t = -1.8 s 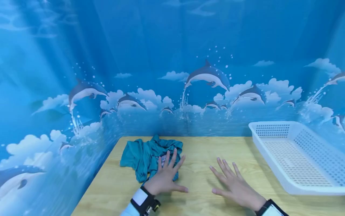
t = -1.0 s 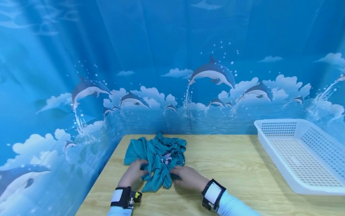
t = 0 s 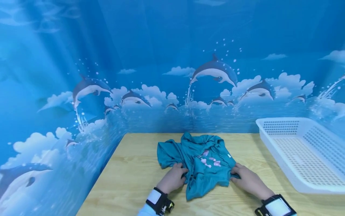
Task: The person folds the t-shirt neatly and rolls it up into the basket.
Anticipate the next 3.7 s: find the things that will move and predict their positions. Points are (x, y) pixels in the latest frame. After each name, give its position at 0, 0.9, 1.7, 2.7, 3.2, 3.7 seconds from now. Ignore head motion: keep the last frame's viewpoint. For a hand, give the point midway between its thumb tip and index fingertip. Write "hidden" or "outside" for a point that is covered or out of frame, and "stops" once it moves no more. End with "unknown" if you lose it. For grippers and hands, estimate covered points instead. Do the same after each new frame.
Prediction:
teal t-shirt: (199, 162) (211, 165) (211, 165) (212, 166) (212, 167) (212, 172)
left hand: (186, 175) (188, 187) (159, 138) (174, 182) (169, 180) (170, 199)
right hand: (229, 178) (234, 192) (249, 196) (227, 203) (258, 196) unknown

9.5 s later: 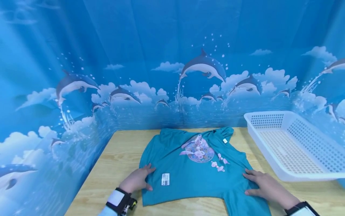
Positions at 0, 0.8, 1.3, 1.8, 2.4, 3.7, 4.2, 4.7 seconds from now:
teal t-shirt: (197, 166) (198, 172) (198, 172) (198, 174) (199, 176) (198, 170) (199, 168) (199, 167)
left hand: (153, 179) (147, 148) (148, 146) (145, 158) (170, 140) (164, 145) (172, 149) (169, 162)
right hand: (243, 185) (239, 157) (240, 155) (247, 166) (228, 141) (232, 144) (226, 143) (234, 164)

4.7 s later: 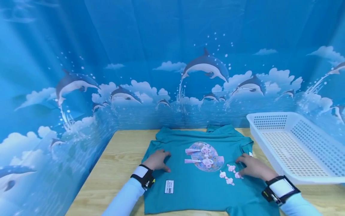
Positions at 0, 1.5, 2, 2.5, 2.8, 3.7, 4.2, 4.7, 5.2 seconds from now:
left hand: (170, 163) (153, 214) (154, 211) (152, 200) (150, 190) (148, 191) (154, 160) (157, 159) (158, 177)

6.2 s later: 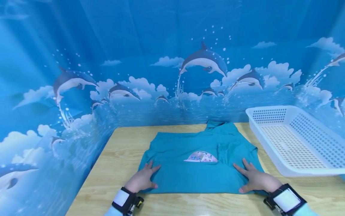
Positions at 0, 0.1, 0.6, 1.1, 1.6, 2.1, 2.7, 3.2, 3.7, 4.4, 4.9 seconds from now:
teal t-shirt: (201, 163) (201, 164) (200, 171) (200, 172) (200, 173) (200, 174) (200, 173) (200, 171) (200, 175) (199, 183) (199, 183)
left hand: (159, 176) (158, 178) (156, 187) (157, 170) (167, 145) (166, 148) (163, 142) (158, 141) (154, 143) (151, 183) (146, 172)
right hand: (236, 178) (236, 179) (237, 188) (235, 173) (225, 138) (226, 137) (227, 136) (233, 125) (241, 138) (248, 187) (242, 201)

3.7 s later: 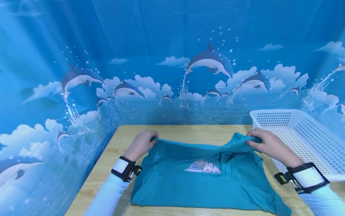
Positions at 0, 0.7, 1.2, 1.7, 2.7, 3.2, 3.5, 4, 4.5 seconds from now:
teal t-shirt: (203, 175) (201, 182) stops
left hand: (157, 141) (153, 180) (149, 170) (157, 160) (147, 156) (200, 175) (179, 171) (163, 171) (159, 171)
right hand: (245, 140) (250, 188) (244, 202) unknown

